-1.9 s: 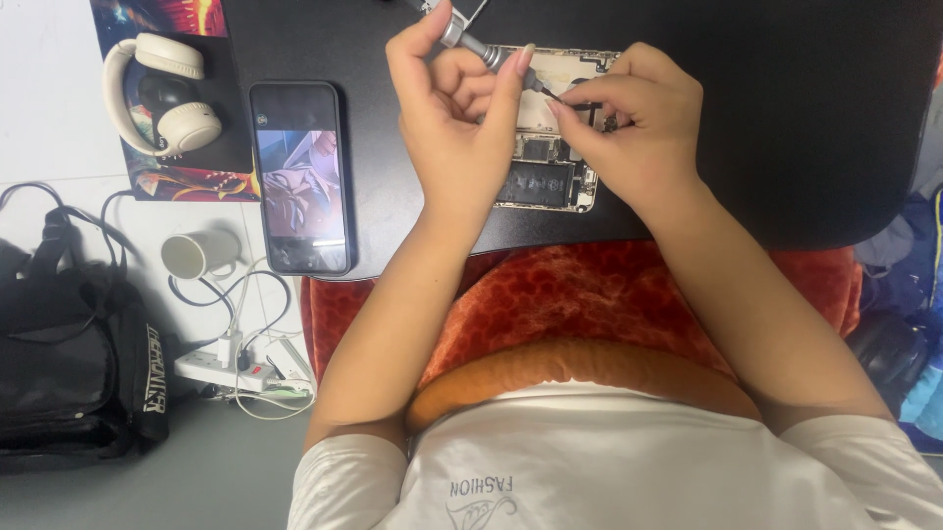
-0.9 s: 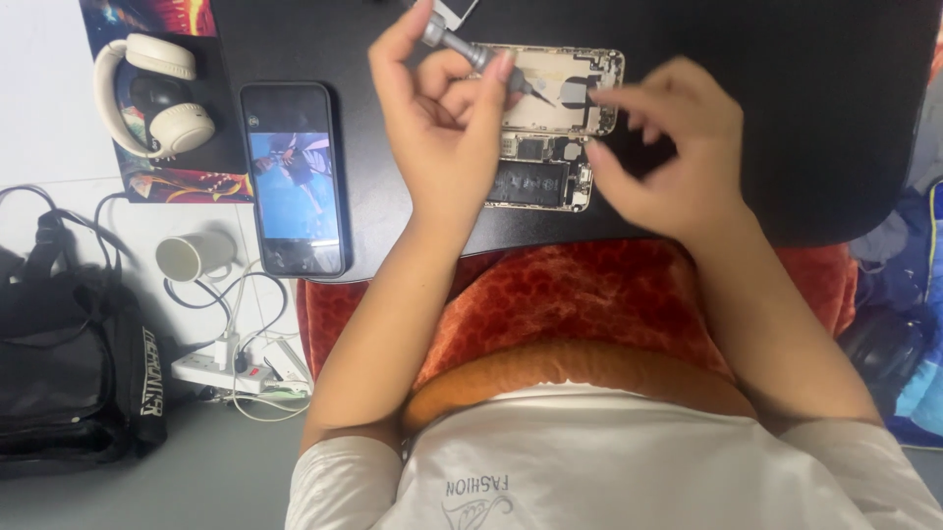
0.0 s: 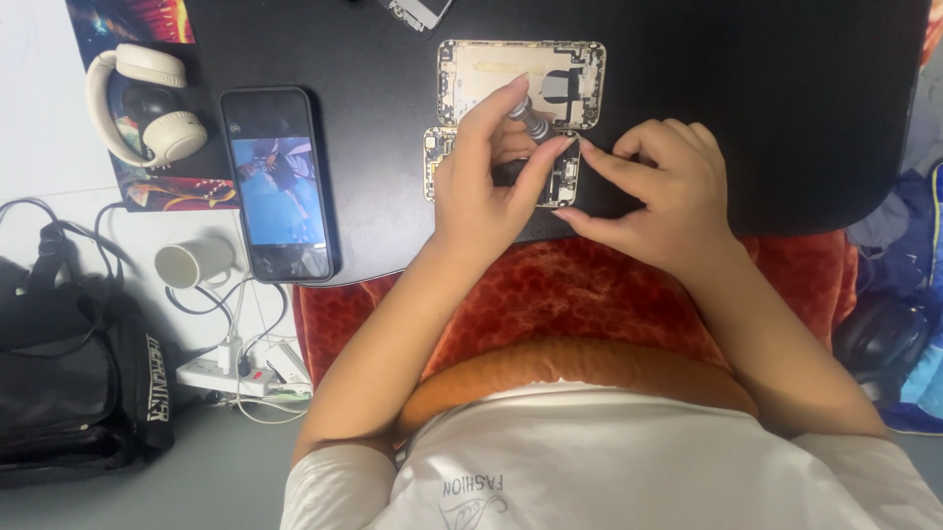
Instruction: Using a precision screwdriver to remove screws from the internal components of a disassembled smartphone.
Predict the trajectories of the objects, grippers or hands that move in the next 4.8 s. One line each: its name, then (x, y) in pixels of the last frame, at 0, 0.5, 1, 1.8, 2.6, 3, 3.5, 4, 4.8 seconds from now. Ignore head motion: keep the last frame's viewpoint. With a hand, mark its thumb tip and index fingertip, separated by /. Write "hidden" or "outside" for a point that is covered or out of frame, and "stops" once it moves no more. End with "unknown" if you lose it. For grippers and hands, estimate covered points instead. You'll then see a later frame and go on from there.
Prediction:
silver precision screwdriver: (535, 124) (549, 137) hidden hidden hidden (539, 124) (473, 68) (485, 76) (515, 96)
left hand: (562, 148)/(522, 88) (572, 157)/(548, 105) (602, 150)/(570, 174) (602, 158)/(580, 175) (597, 178)/(611, 144) (550, 137)/(543, 82) (499, 72)/(427, 40) (506, 82)/(434, 47) (534, 107)/(472, 63)
right hand: (561, 205)/(582, 151) (558, 204)/(584, 158) (572, 193)/(594, 182) (575, 190)/(607, 186) (576, 188)/(593, 175) (561, 204)/(581, 154) (561, 202)/(582, 152) (568, 163)/(592, 124) (570, 129)/(578, 128)

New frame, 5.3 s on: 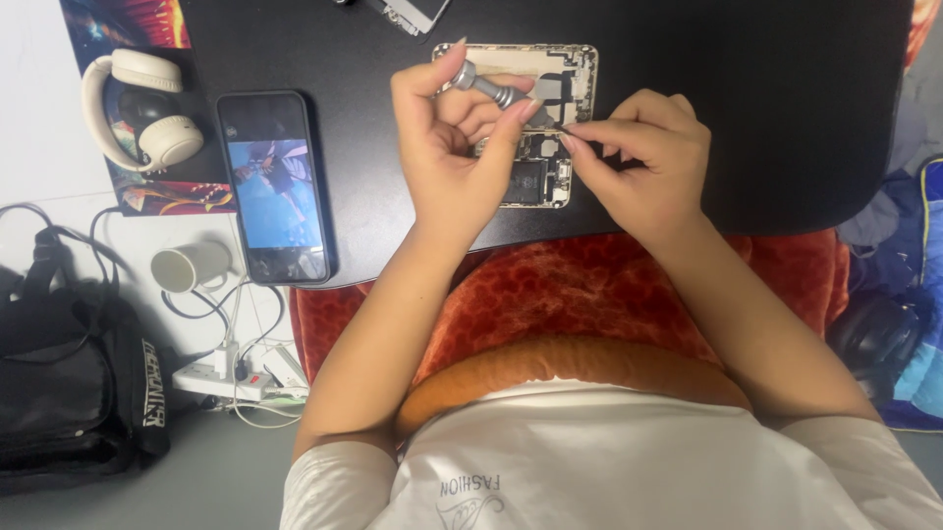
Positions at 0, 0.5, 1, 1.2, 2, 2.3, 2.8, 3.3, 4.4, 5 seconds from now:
silver precision screwdriver: (508, 97) (520, 97) (525, 119) (543, 136) (556, 145) hidden hidden hidden (451, 138) (253, 193)
left hand: (527, 108)/(467, 59) (547, 124)/(486, 46) (550, 144)/(512, 74) (559, 161)/(540, 97) (568, 168)/(561, 112) (566, 178)/(590, 145) (596, 166)/(554, 205) (588, 180)/(606, 175) (475, 144)/(441, 118) (275, 191)/(199, 160)
right hand: (563, 129)/(570, 131) (567, 131)/(575, 131) (561, 200)/(581, 131) (550, 211)/(573, 140) (550, 206)/(574, 146) (556, 201)/(590, 165) (562, 185)/(582, 163) (566, 189)/(584, 164) (554, 209)/(572, 149) (554, 210)/(571, 148)

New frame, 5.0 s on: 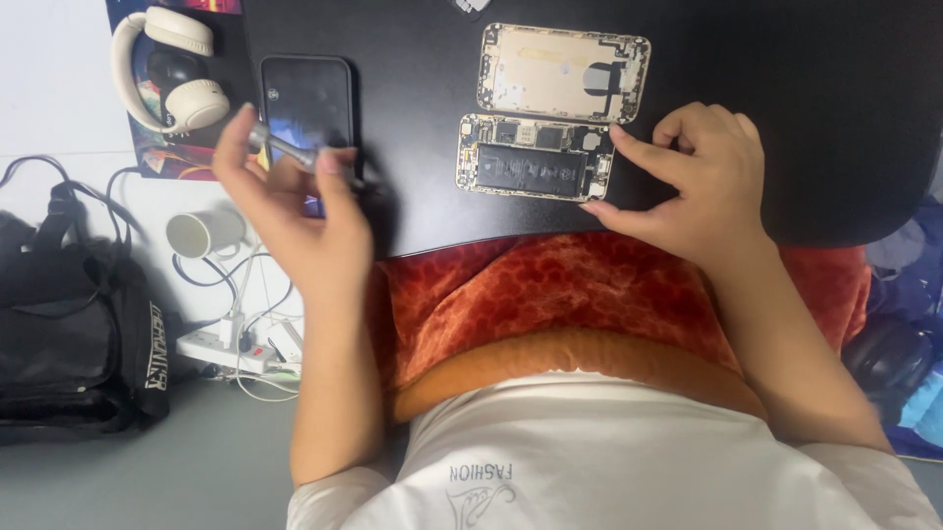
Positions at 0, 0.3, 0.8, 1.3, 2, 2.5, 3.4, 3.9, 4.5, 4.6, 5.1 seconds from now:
silver precision screwdriver: (302, 155) (383, 162) (374, 164) (418, 176) (366, 166) (439, 182) (366, 220) (414, 203) (372, 199) (400, 178) (419, 100)
left hand: (323, 156)/(254, 116) (410, 168)/(351, 117) (403, 165)/(339, 118) (448, 176)/(403, 127) (391, 166)/(345, 123) (466, 195)/(422, 141) (393, 223)/(343, 184) (434, 208)/(378, 169) (395, 197)/(323, 169) (428, 175)/(357, 139) (433, 103)/(374, 53)
right hand: (588, 203)/(615, 141) (591, 202)/(615, 141) (588, 201)/(616, 146) (589, 202)/(617, 142) (598, 201)/(625, 144) (597, 200)/(624, 141) (592, 199)/(619, 141) (587, 198)/(616, 141) (588, 202)/(612, 139) (588, 203)/(610, 139) (590, 196)/(605, 158)

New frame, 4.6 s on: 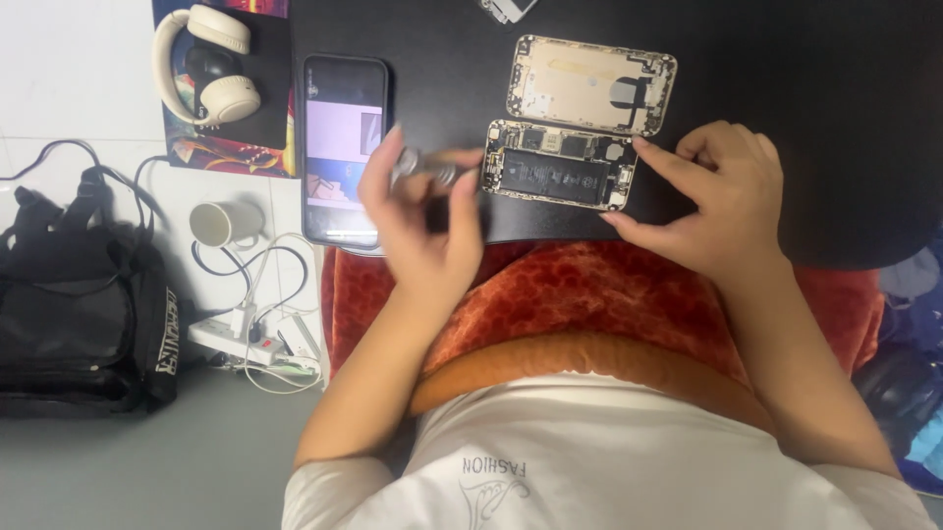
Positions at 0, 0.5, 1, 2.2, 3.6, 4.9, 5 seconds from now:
silver precision screwdriver: (438, 172) (459, 100) (480, 79) (472, 89) hidden hidden hidden
left hand: (463, 171)/(402, 132) (471, 104)/(421, 53) (506, 83)/(451, 35) (489, 93)/(444, 49) (516, 137)/(518, 92) (516, 131)/(554, 85) (516, 135)/(553, 87)
right hand: (610, 211)/(637, 149) (613, 204)/(631, 167) (619, 197)/(632, 166) (612, 198)/(628, 136) (612, 199)/(632, 141) (572, 197)/(582, 160) (573, 198)/(582, 162)

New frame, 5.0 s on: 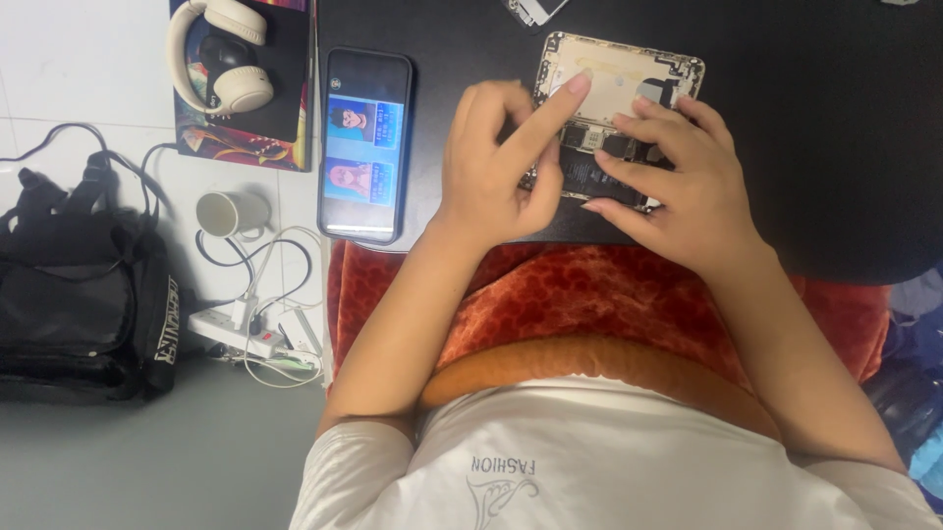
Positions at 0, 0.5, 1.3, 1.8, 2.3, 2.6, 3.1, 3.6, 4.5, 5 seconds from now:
silver precision screwdriver: hidden hidden hidden hidden (408, 70) (415, 72) (457, 92) (521, 100) (535, 102) hidden
left hand: (537, 134)/(581, 86) (545, 138)/(582, 88) (539, 137)/(572, 87) (552, 124)/(573, 79) (436, 82)/(364, 6) (441, 87)/(380, 11) (489, 91)/(442, 20) (546, 111)/(511, 59) (552, 115)/(536, 68) (547, 128)/(571, 83)

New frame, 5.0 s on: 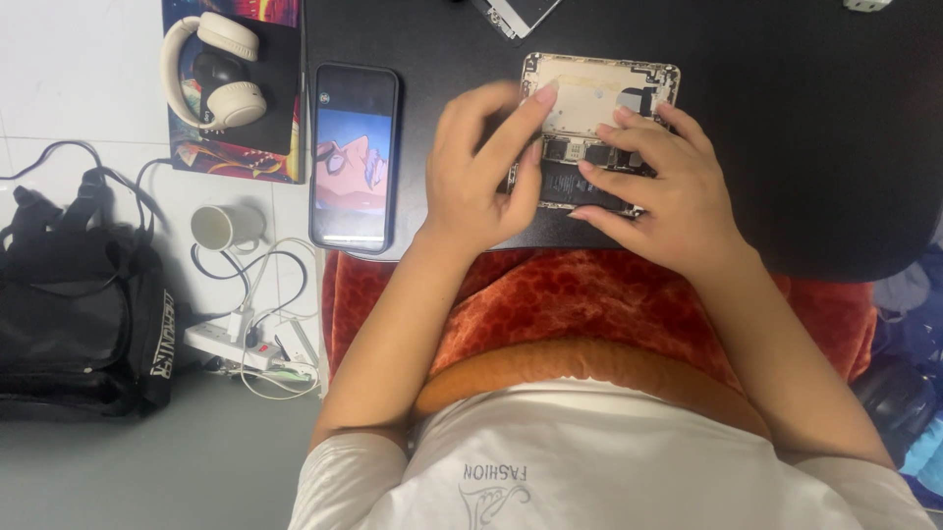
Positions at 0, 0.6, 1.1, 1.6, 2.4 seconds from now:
left hand: (528, 137)/(549, 93) (531, 127)/(532, 91) (520, 146)/(530, 96) (524, 150)/(535, 97) (522, 152)/(529, 92)

